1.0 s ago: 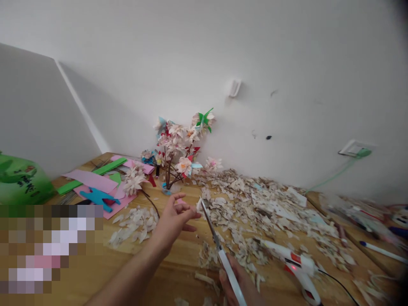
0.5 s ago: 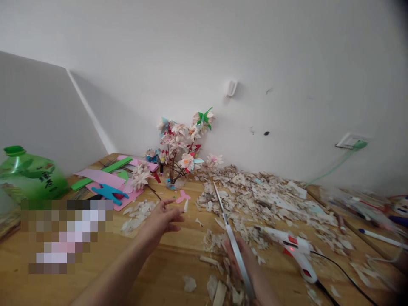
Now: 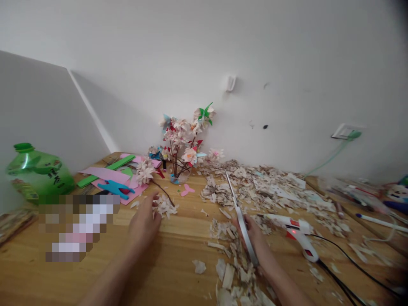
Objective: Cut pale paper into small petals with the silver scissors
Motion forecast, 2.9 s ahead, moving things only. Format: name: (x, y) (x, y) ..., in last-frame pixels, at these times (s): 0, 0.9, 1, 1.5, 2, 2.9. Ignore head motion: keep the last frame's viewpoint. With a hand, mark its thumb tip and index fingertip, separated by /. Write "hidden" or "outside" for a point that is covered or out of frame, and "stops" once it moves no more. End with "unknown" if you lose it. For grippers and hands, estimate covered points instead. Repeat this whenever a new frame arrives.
silver scissors: (238, 212) (235, 211) (235, 211) (234, 211) (248, 205) (242, 205)
left hand: (156, 213)/(159, 195) (171, 212)/(173, 192) (170, 211)/(172, 191) (169, 210)/(173, 191) (179, 215)/(183, 197) (221, 211)/(221, 200)
right hand: (232, 217)/(236, 223) (229, 220)/(234, 223) (229, 220)/(234, 223) (227, 222)/(234, 225) (239, 212)/(249, 225) (243, 216)/(247, 218)

